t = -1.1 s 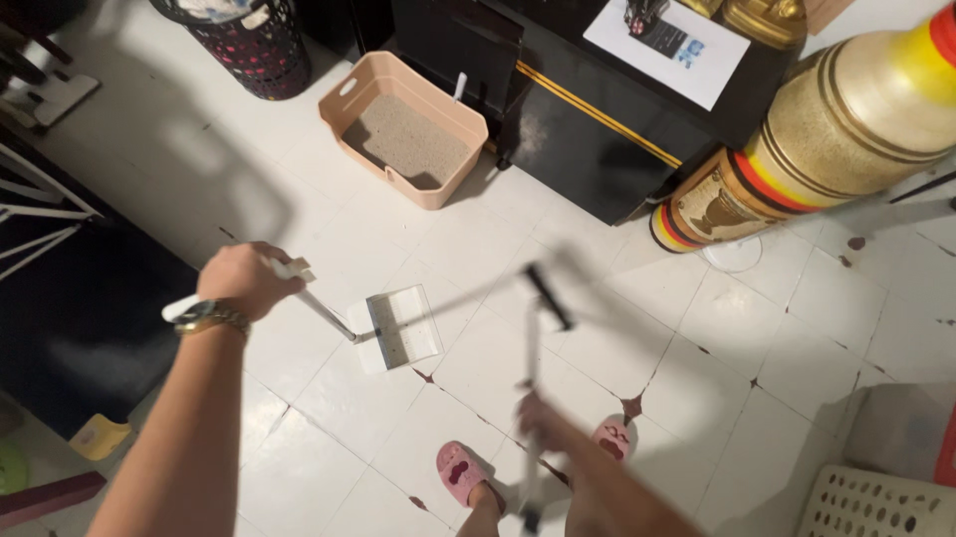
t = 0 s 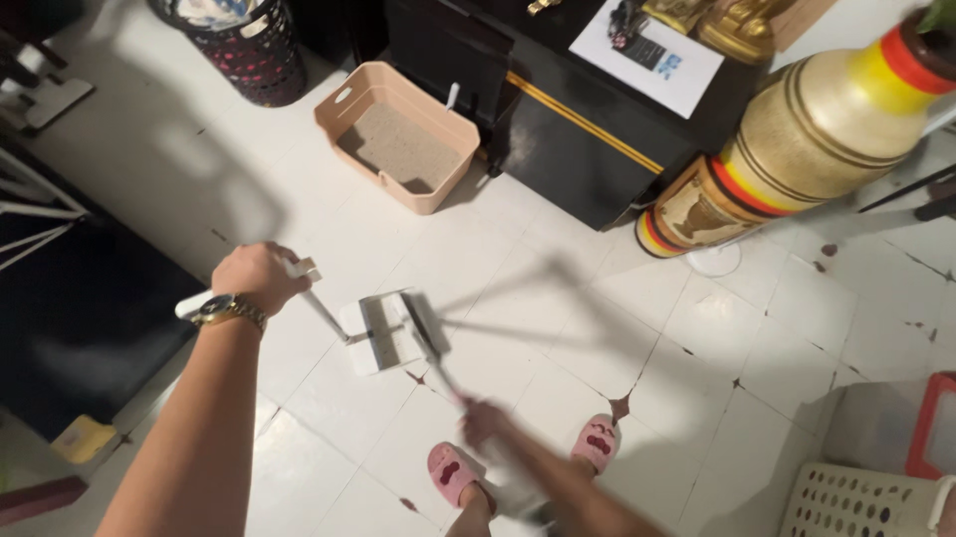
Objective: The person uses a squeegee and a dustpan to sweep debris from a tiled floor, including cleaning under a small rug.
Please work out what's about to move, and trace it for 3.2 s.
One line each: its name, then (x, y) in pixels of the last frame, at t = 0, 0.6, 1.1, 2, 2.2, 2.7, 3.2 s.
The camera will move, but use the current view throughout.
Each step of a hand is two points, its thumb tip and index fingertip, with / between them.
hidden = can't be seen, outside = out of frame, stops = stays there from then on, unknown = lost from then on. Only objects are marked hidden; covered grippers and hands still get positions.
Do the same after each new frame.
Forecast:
white long-handled dustpan: (385, 331) (358, 340) (334, 308) (331, 286) (332, 290) (336, 282) (329, 305)
long-handled squeegee: (421, 328) (479, 288) (428, 210) (362, 225) (359, 278) (371, 236) (410, 199)
left hand: (304, 288)/(293, 267) (234, 325)/(210, 313) (207, 322)/(180, 319) (222, 345)/(196, 357) (229, 336)/(206, 344) (229, 331)/(205, 342) (191, 366)/(160, 372)
right hand: (480, 413)/(468, 402) (503, 366)/(495, 346) (464, 259)/(481, 268) (443, 275)/(424, 273) (482, 280)/(453, 284) (448, 292)/(436, 293) (494, 237)/(474, 231)

